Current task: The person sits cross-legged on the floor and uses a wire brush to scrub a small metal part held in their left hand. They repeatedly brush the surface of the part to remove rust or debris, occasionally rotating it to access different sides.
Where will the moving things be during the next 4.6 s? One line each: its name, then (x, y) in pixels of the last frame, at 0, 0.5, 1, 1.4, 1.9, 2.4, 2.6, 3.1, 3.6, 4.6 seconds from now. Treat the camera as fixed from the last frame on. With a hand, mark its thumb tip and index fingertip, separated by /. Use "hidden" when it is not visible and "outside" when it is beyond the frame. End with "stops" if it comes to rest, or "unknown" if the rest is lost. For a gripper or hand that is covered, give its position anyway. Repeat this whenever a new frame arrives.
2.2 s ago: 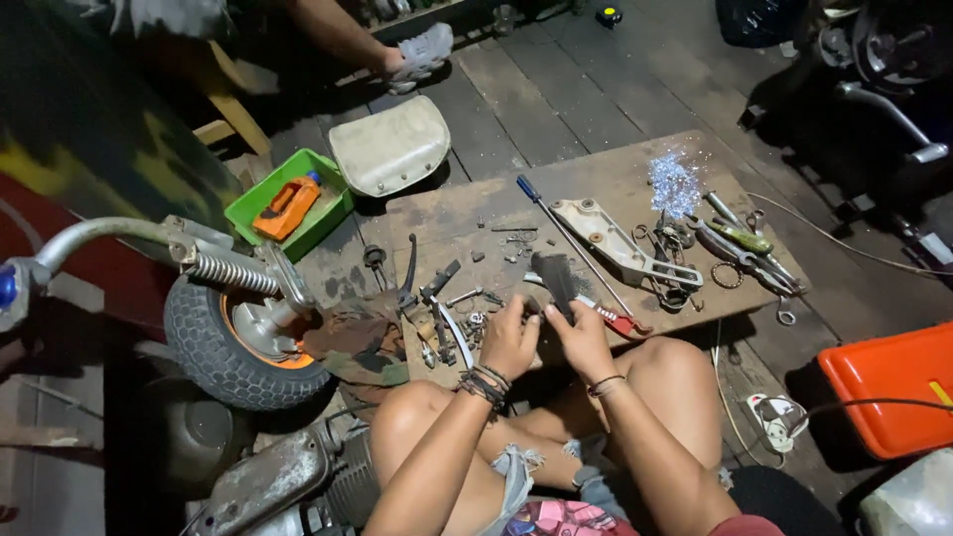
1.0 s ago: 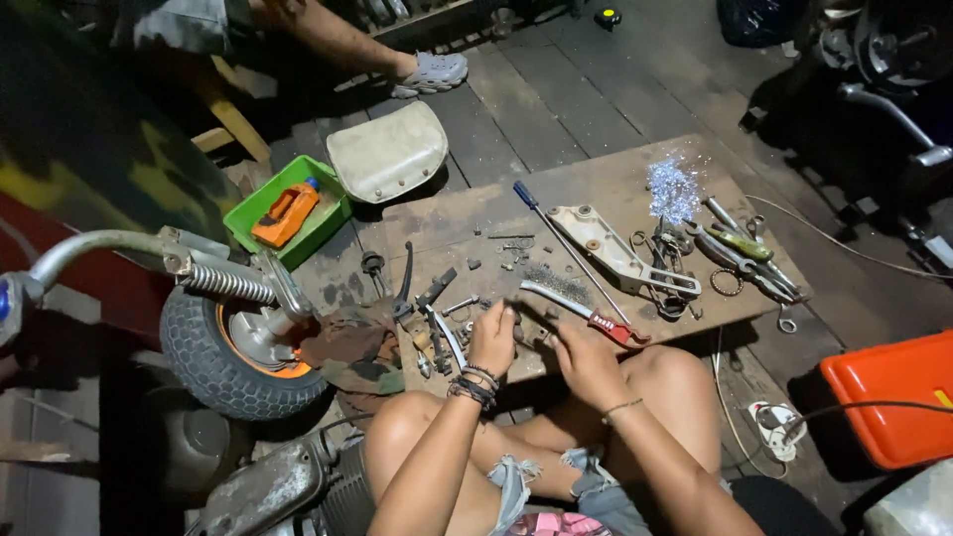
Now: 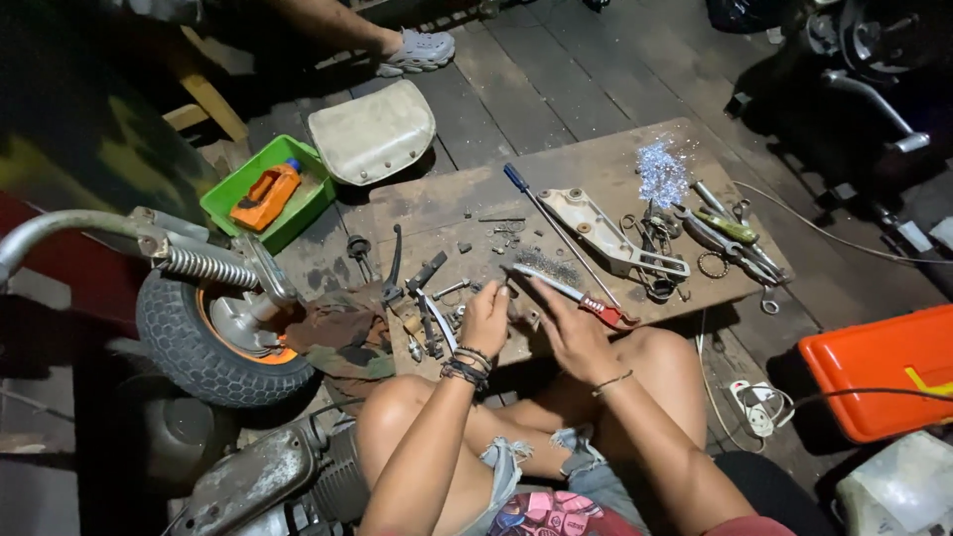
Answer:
dark folded sandpaper: (523, 286) (542, 268) (520, 287) (522, 290) (547, 270) (524, 286) (538, 279) (538, 273) stops
right hand: (547, 322)/(535, 281) (558, 303)/(556, 286) (548, 310)/(541, 287) (555, 319)/(539, 287) (569, 305)/(565, 283) (552, 313)/(546, 289) (559, 312)/(555, 290) (554, 303)/(554, 299) (554, 309)/(554, 304) (570, 304)/(559, 281)

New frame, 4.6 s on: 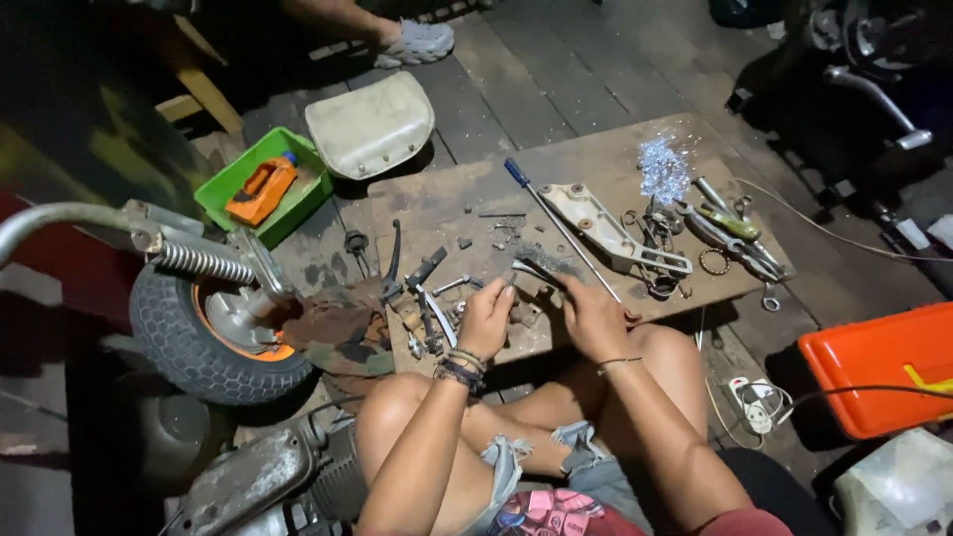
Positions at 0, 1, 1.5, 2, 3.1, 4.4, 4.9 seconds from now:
dark folded sandpaper: (542, 272) (553, 277) (564, 275) (537, 292) (540, 280) (537, 261) (544, 272)
small metal part: (509, 280) (520, 288) (518, 285) (512, 285) (522, 289) (484, 271) (492, 279)
left hand: (508, 288)/(509, 310) (516, 298)/(517, 315) (512, 293)/(524, 305) (512, 292)/(529, 305) (518, 297)/(515, 317) (482, 281)/(496, 292) (484, 285)/(497, 299)
right hand: (570, 304)/(558, 281) (583, 301)/(564, 275) (588, 299)/(577, 278) (570, 314)/(549, 289) (567, 302)/(553, 280) (559, 278)/(557, 273) (560, 286)/(563, 287)

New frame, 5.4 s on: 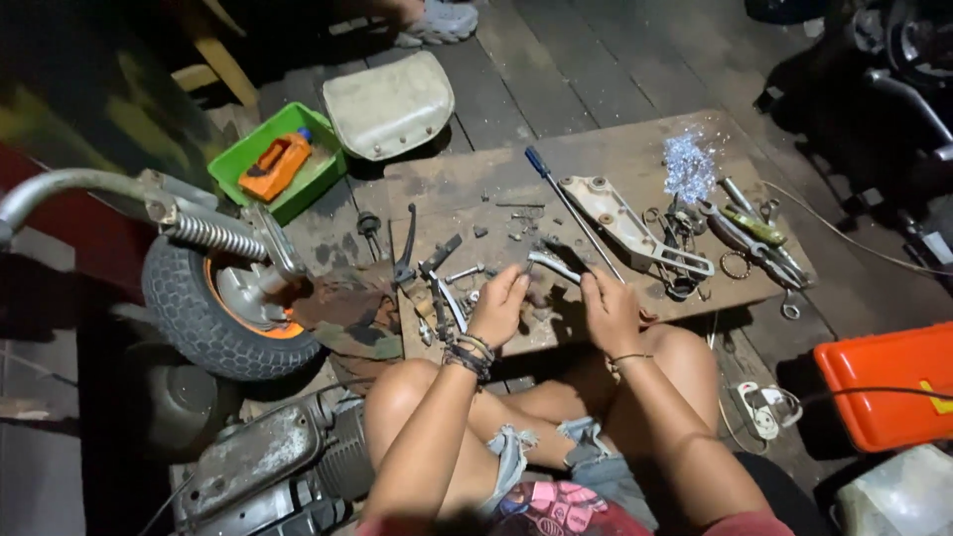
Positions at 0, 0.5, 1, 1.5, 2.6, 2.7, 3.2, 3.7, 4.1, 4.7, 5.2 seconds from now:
dark folded sandpaper: (564, 256) (557, 263) (550, 265) (545, 267) (549, 260) (547, 262) (545, 259) (542, 262) (540, 261) (533, 266) (544, 261)
small metal part: (527, 266) (533, 277) (532, 276) (529, 279) (542, 283) (538, 279) (550, 288) (541, 284) (541, 284) (518, 266) (529, 273)
left hand: (526, 279)/(528, 293) (527, 281)/(541, 285) (528, 281)/(545, 285) (527, 281)/(541, 292) (536, 287)/(547, 295) (531, 279)/(546, 289) (546, 293)/(548, 308) (538, 286)/(532, 306) (539, 285)/(536, 305) (517, 272)/(523, 289) (527, 280)/(542, 267)
right hand: (584, 275)/(583, 292) (572, 287)/(571, 277) (564, 287)/(561, 281) (560, 288)/(556, 283) (565, 285)/(557, 277) (563, 288)/(556, 279) (563, 284)/(555, 275) (557, 290)/(551, 279) (553, 290)/(548, 276) (548, 296)/(543, 284) (551, 285)/(554, 270)

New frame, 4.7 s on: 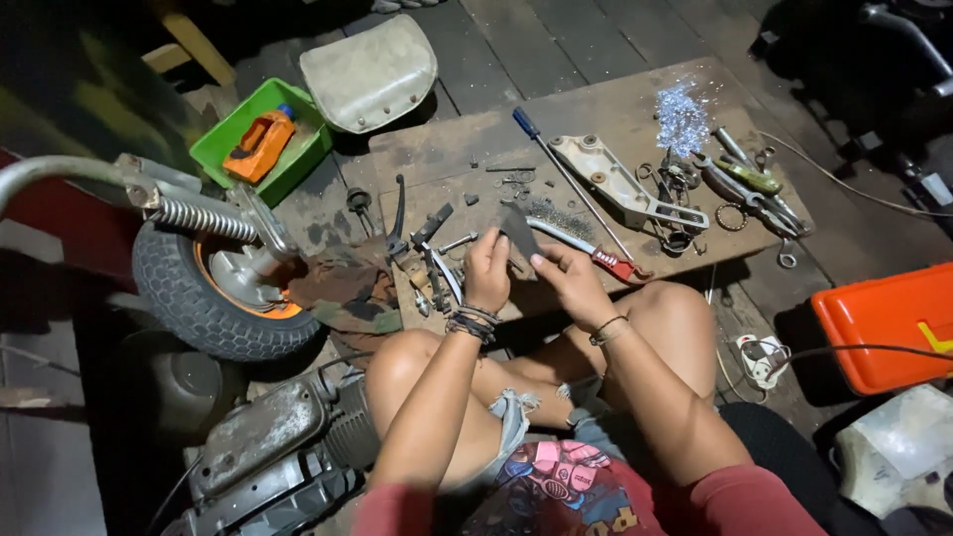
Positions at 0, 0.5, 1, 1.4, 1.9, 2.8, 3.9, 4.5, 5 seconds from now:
dark folded sandpaper: (518, 232) (529, 227) (528, 234) (517, 241) (557, 217) (545, 235) (540, 240) (549, 227) (540, 235)
small metal part: (502, 234) (515, 240) (509, 238) (497, 231) (527, 239) (517, 235) (507, 235) (514, 239) (511, 232)
left hand: (501, 240)/(510, 257) (513, 247)/(528, 233) (508, 245)/(520, 237) (498, 239)/(513, 227) (521, 250)/(532, 267) (515, 247)/(529, 253) (507, 246)/(518, 235) (515, 252)/(526, 239) (515, 247)/(522, 236)
right hand: (535, 261)/(530, 250) (537, 250)/(539, 235) (537, 254)/(541, 243) (516, 264)/(534, 273) (568, 231)/(584, 254) (554, 255)/(561, 250) (544, 259)/(555, 269) (561, 247)/(571, 241) (554, 260)/(559, 243)

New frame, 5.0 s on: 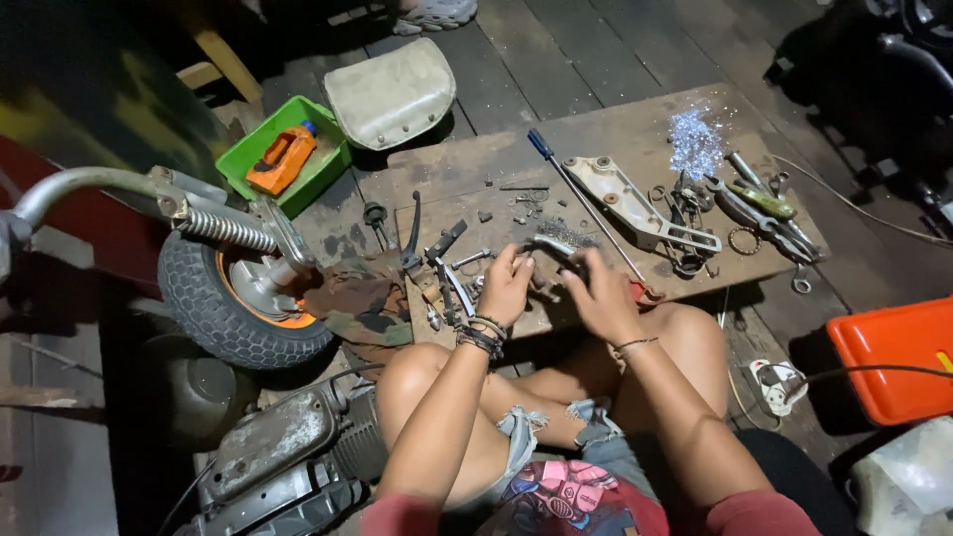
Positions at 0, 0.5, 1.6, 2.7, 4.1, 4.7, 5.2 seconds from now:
dark folded sandpaper: (552, 252) (567, 242) (574, 268) (562, 272) (562, 273) (567, 278) (560, 273)
small metal part: (524, 249) (528, 253) (529, 262) (534, 270) (537, 269) (539, 269) (530, 266)
left hand: (528, 263)/(535, 252) (524, 266)/(535, 255) (527, 274)/(535, 262) (538, 285)/(538, 286) (538, 285)/(540, 276) (540, 283)/(541, 274) (532, 279)/(540, 267)
right hand: (566, 276)/(571, 259) (582, 262)/(589, 254) (599, 282)/(591, 256) (586, 290)/(585, 280) (590, 286)/(586, 275) (588, 283)/(582, 272) (586, 291)/(584, 281)

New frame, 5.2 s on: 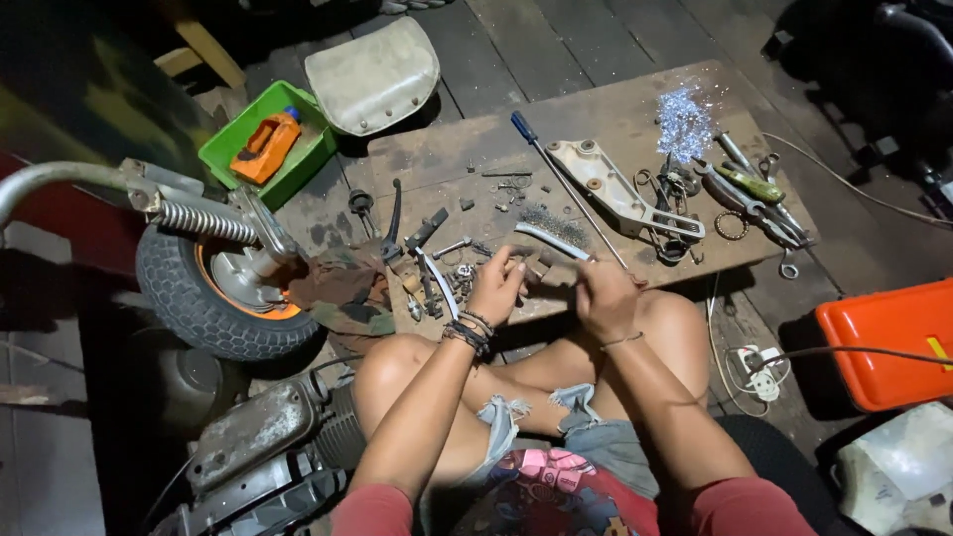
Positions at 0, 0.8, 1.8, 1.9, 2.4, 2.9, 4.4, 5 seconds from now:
dark folded sandpaper: (551, 259) (560, 266) (516, 230) (522, 236) (509, 234) (524, 230) stops
small metal part: (520, 252) (526, 255) (479, 228) (473, 226) (497, 242) (499, 234) (499, 224) (508, 224)
left hand: (521, 266)/(530, 253) (529, 273)/(537, 266) (481, 240)/(490, 223) (474, 238)/(481, 220) (501, 249)/(510, 248) (500, 248)/(510, 235) (502, 229)/(513, 221) (506, 233)/(518, 229)
right hand: (577, 277)/(575, 267) (589, 264)/(588, 251) (552, 247)/(541, 224) (555, 247)/(547, 222) (542, 256)/(530, 231) (552, 255)/(546, 240) (546, 249)/(549, 233) (542, 248)/(539, 238)

